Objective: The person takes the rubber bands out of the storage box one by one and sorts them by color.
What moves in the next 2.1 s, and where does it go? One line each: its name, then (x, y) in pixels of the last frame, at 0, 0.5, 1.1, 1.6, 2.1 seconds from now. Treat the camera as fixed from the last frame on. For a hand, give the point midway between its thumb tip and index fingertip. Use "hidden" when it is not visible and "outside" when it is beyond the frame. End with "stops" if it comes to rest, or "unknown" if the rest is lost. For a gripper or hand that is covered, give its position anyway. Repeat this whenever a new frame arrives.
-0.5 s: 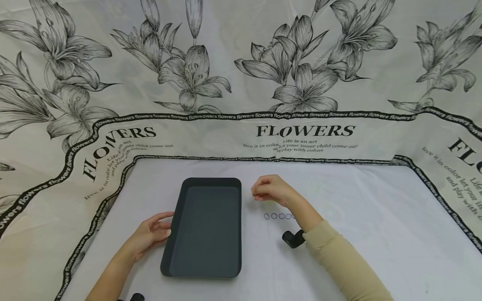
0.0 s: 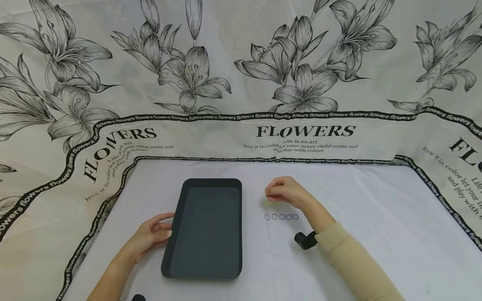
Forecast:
yellow rubber band: (267, 198) (276, 199) (283, 202) stops
right hand: (273, 192) (281, 192) (290, 198) stops

